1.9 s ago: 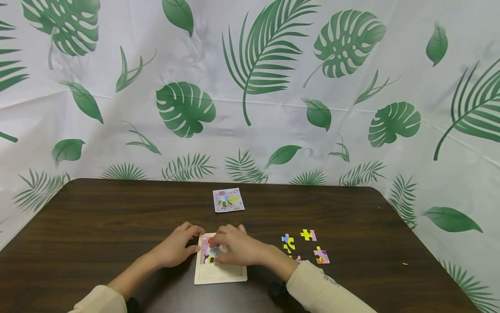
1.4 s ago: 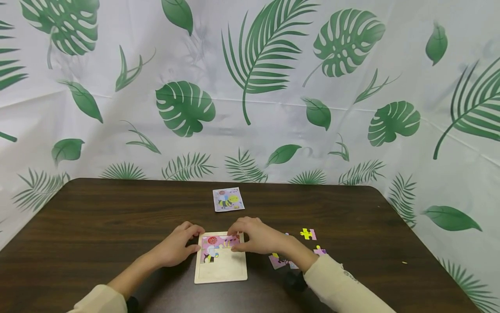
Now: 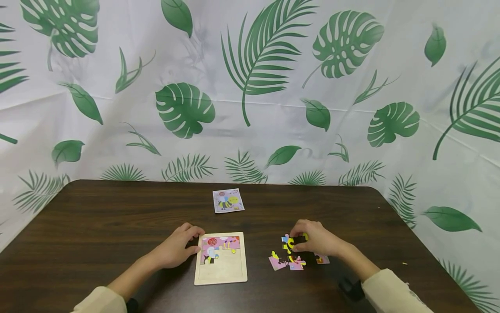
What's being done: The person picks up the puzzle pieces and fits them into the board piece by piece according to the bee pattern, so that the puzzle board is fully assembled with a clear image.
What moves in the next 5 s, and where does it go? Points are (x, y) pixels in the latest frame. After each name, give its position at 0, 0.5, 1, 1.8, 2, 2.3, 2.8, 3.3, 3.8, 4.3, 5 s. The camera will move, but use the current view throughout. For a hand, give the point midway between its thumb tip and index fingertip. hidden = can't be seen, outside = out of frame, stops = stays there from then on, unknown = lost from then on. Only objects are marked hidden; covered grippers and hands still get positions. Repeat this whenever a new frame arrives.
blue, yellow and black puzzle piece: (287, 243) (287, 243) (287, 243) (288, 242) (288, 242) (288, 241) (286, 239) (275, 236) (252, 240) (229, 252) (221, 256)
right hand: (293, 245) (292, 246) (292, 245) (292, 245) (293, 245) (293, 245) (292, 242) (281, 239) (257, 242) (235, 255) (228, 258)

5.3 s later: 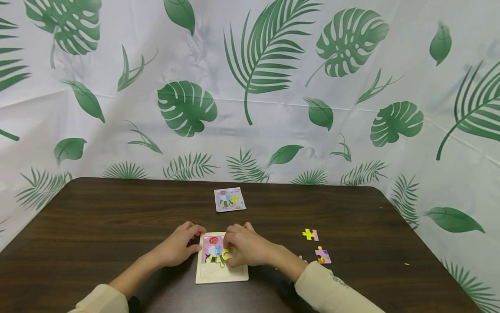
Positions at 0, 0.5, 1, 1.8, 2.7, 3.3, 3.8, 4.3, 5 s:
right hand: (229, 258) (229, 257) (226, 255) (227, 255) (227, 255) (230, 255) (249, 246) (287, 234) (315, 234)

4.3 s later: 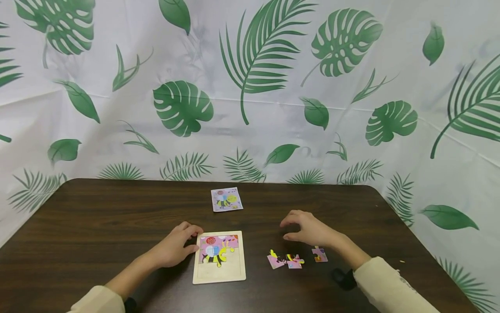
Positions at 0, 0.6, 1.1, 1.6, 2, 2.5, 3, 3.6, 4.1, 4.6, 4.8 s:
yellow and pink bee-face puzzle piece: (307, 234) (307, 234) (307, 233) (307, 233) (307, 232) (307, 232) (308, 233) (289, 230) (258, 237) (235, 251) (231, 252)
right hand: (284, 233) (311, 233) (312, 234) (313, 234) (313, 234) (314, 234) (313, 234) (297, 231) (267, 238) (243, 251) (241, 252)

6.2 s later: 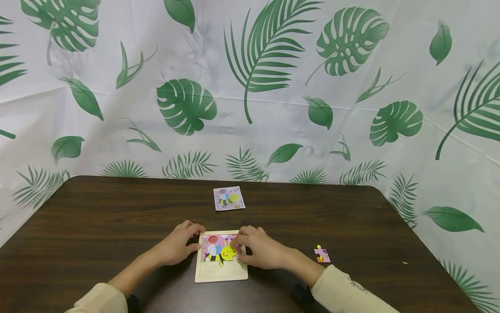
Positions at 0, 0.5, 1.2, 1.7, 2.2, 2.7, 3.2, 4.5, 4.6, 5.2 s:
right hand: (237, 255) (236, 256) (237, 254) (238, 255) (239, 251) (256, 245) (277, 253) (284, 261) stops

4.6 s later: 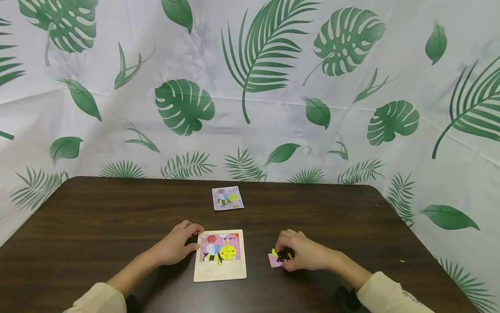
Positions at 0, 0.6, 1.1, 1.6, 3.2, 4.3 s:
pink corner puzzle piece with yellow tab: (276, 259) (276, 258) (267, 252) (245, 254) (207, 268) (206, 268)
right hand: (282, 260) (282, 259) (273, 254) (251, 256) (214, 269) (212, 266)

